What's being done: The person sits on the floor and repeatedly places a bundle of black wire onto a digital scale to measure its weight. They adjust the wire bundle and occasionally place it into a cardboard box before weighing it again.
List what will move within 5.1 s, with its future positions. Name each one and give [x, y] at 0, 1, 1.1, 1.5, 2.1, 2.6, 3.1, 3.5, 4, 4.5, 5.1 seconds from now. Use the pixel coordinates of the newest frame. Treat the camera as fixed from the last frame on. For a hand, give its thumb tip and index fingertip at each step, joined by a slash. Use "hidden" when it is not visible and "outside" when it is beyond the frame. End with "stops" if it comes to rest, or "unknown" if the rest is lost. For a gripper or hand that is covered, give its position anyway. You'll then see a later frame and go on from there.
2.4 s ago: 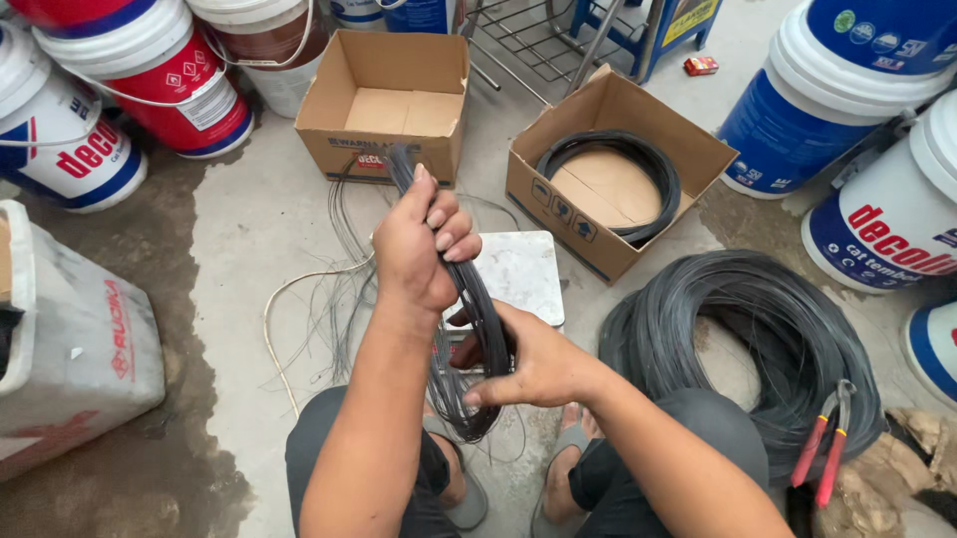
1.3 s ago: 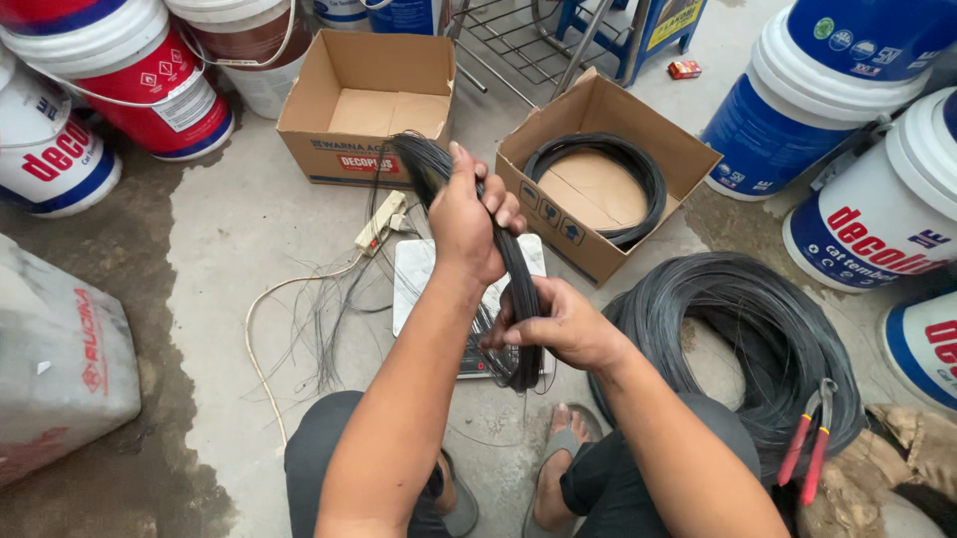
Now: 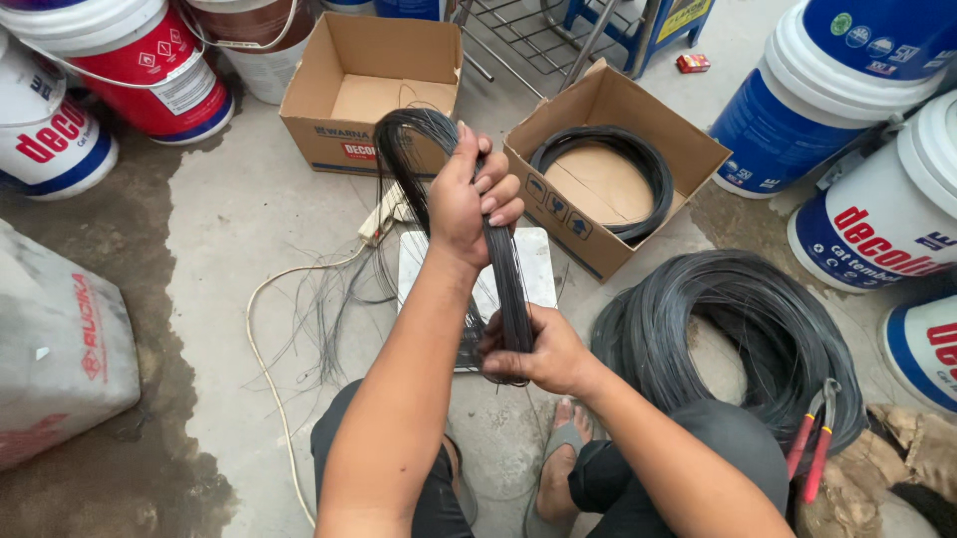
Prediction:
small coil of thin black wire: [471, 247] [486, 258] [487, 260] [480, 262] [463, 249] [441, 233] [450, 239] [501, 280] [539, 296] [519, 294] [527, 307]
left hand: [460, 125]/[485, 147] [490, 168]/[496, 194] [495, 169]/[499, 198] [475, 158]/[484, 184] [422, 145]/[434, 169] [391, 132]/[400, 160] [445, 142]/[440, 176] [525, 205]/[511, 235] [605, 310]/[565, 301] [557, 301]/[543, 298] [558, 285]/[536, 299]
right hand: [485, 370]/[487, 332] [541, 362]/[544, 335] [557, 333]/[567, 313] [510, 345]/[531, 289] [560, 363]/[573, 307] [587, 320]/[583, 319] [552, 306]/[555, 300] [563, 247]/[585, 250] [567, 236]/[614, 203] [529, 230]/[545, 195] [549, 207]/[576, 235]

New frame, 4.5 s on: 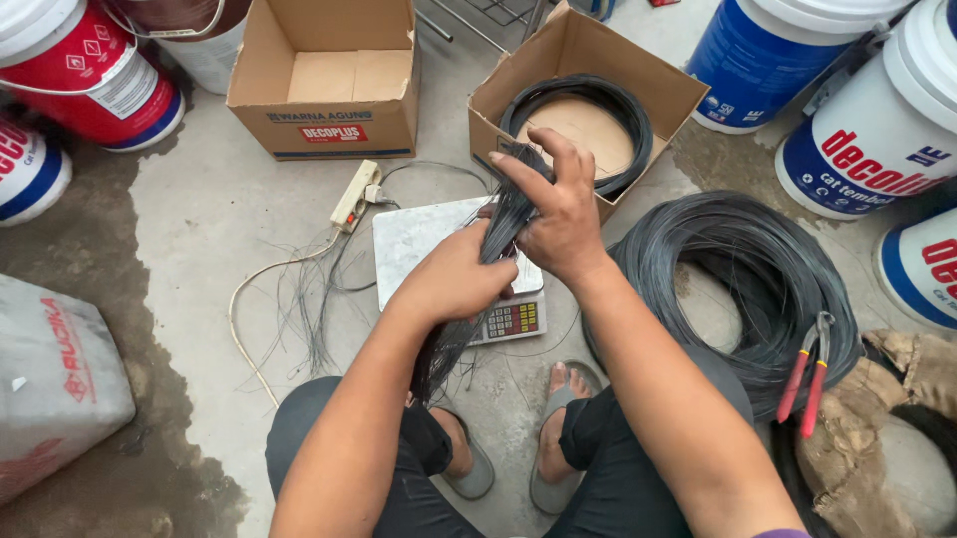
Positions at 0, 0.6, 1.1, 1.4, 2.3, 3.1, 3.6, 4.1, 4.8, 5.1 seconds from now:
small coil of thin black wire: [481, 269] [491, 282] [489, 282] [487, 265] [513, 233] [494, 230] [501, 212] [492, 200] [511, 256] [513, 243]
left hand: [521, 271]/[509, 270] [520, 255]/[500, 272] [507, 273]/[501, 284] [519, 237]/[501, 275] [501, 250]/[473, 271] [407, 235]/[385, 257] [407, 230]/[394, 243] [387, 250]/[382, 240] [468, 231]/[460, 224] [476, 233]/[462, 233]
right hand: [484, 199]/[494, 158] [503, 171]/[536, 198] [503, 178]/[534, 206] [500, 175]/[517, 163] [555, 208]/[583, 200] [575, 204]/[582, 185] [582, 192]/[597, 185] [587, 168]/[608, 192] [541, 220]/[570, 216] [563, 206]/[592, 198]

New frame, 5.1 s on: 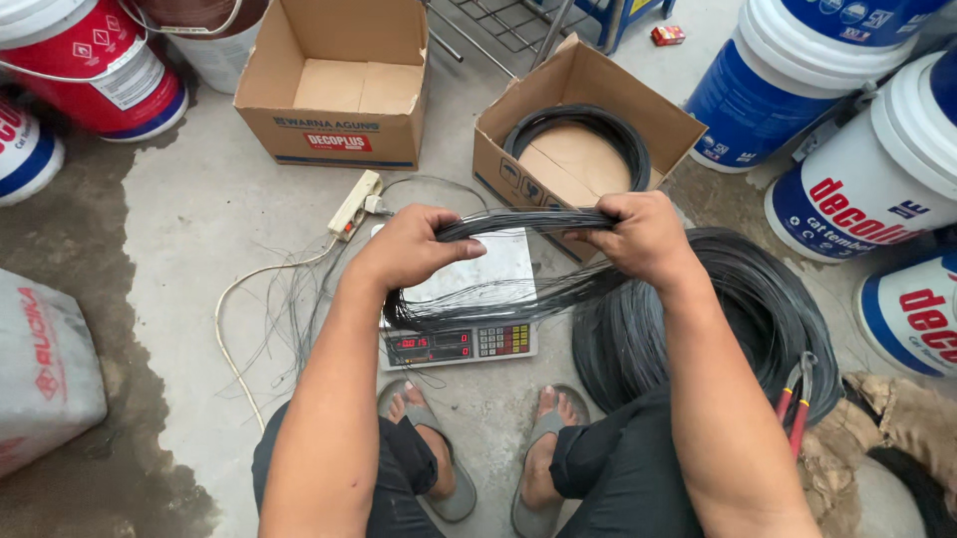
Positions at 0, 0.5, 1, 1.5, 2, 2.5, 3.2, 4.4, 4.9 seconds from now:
small coil of thin black wire: [516, 269] [523, 267] [532, 273] [515, 269] [477, 268] [466, 297] [519, 265] [505, 300] [491, 281]
left hand: [482, 257]/[468, 256] [517, 234]/[481, 264] [511, 229]/[476, 262] [480, 249]/[446, 275] [441, 248]/[419, 257] [485, 296]/[474, 225] [527, 227]/[507, 258] [505, 254]/[485, 288] [482, 224]/[467, 266]
right hand: [566, 236]/[595, 231] [577, 256]/[617, 144] [593, 260]/[669, 150] [595, 221]/[612, 206] [564, 195]/[568, 192] [508, 254]/[530, 243] [530, 257]/[535, 268] [572, 252]/[611, 183] [532, 258]/[548, 234]

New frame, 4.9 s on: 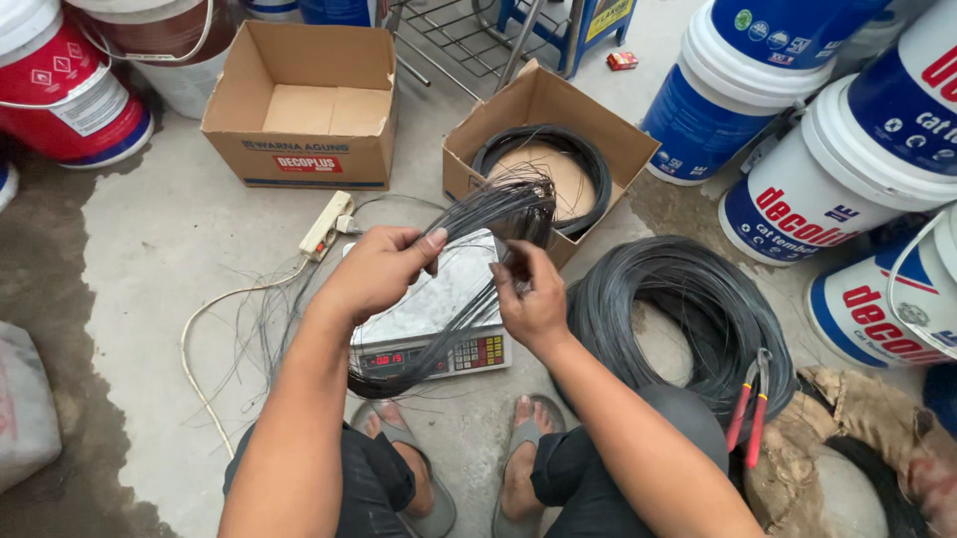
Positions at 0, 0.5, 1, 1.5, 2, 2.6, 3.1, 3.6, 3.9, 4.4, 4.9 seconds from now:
small coil of thin black wire: [456, 287] [432, 289] [429, 255] [477, 288] [469, 282] [448, 307] [470, 314] [479, 303] [468, 248] [490, 285] [455, 305]
left hand: [444, 232]/[432, 273] [407, 224]/[398, 258] [408, 201]/[411, 234] [475, 235]/[470, 269] [502, 304]/[471, 275] [486, 294]/[458, 292] [485, 287]/[481, 274] [492, 262]/[471, 286] [455, 226]/[439, 257] [468, 297]/[440, 301] [469, 288]/[441, 300]
right hand: [495, 264]/[510, 241] [499, 370]/[493, 378] [534, 257]/[537, 237] [510, 322]/[503, 240] [509, 261]/[525, 274] [525, 270]/[527, 246] [523, 273]/[541, 270] [507, 286]/[547, 187] [511, 258]/[606, 175] [560, 209]/[699, 133] [499, 294]/[530, 178]

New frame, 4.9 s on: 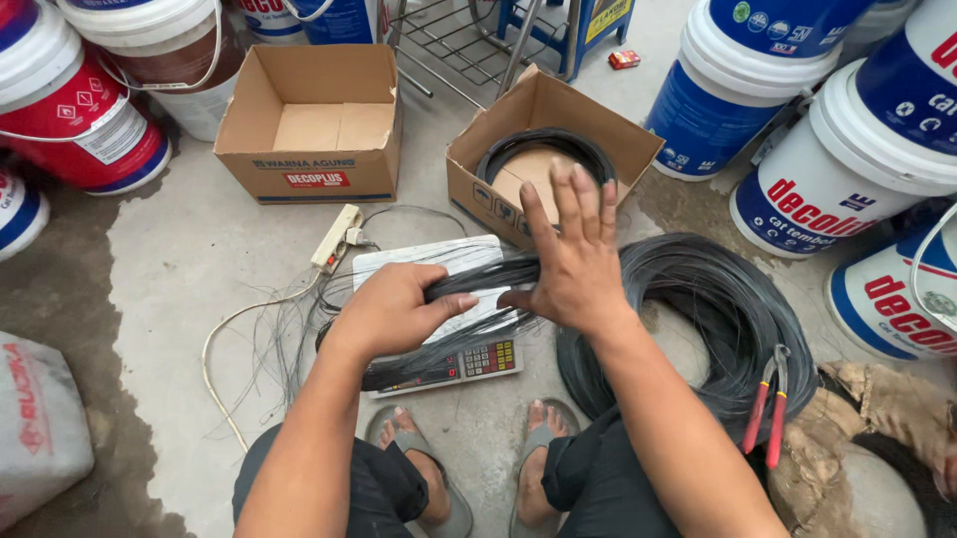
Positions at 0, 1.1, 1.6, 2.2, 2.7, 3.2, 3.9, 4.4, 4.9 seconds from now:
small coil of thin black wire: [456, 314] [471, 308] [455, 319] [465, 321] [451, 328] [447, 304] [462, 295] [460, 279] [479, 294]
left hand: [468, 297]/[441, 309] [400, 283]/[384, 286] [448, 292]/[445, 283] [432, 288]/[412, 288] [482, 307]/[464, 299] [451, 259]/[432, 273] [442, 246]/[428, 268] [440, 237]/[429, 264] [456, 278]/[430, 294]
right hand: [500, 301]/[523, 186] [495, 286]/[518, 271] [473, 296]/[476, 271] [478, 288]/[496, 276] [492, 307]/[493, 284] [499, 277]/[525, 225] [534, 282]/[567, 219] [486, 279]/[517, 238] [532, 256]/[544, 171]

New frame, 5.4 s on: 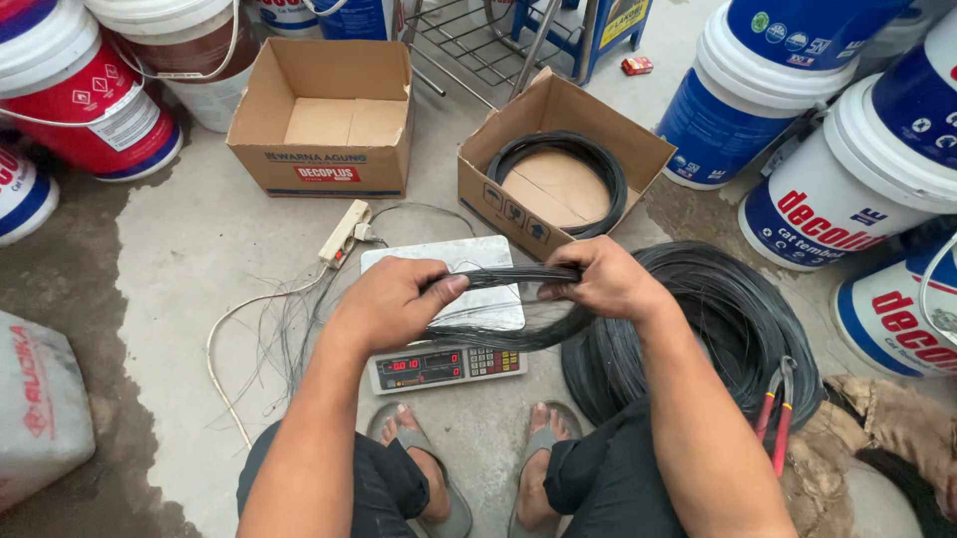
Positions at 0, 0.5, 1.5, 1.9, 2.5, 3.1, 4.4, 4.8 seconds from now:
small coil of thin black wire: [486, 306] [477, 312] [505, 327] [510, 326] [491, 314] [493, 316] [477, 324] [477, 299]
left hand: [464, 279]/[441, 303] [447, 299]/[441, 239] [509, 300]/[498, 312] [494, 283]/[476, 304] [430, 256]/[418, 279] [426, 250]/[416, 275] [513, 297]/[493, 309] [476, 257]/[456, 288]
right hand: [536, 300]/[541, 283] [521, 299]/[540, 293] [538, 320]/[542, 304] [551, 293]/[553, 279] [574, 296]/[576, 281] [557, 262]/[578, 281] [571, 313]/[560, 248] [518, 366]/[538, 364]

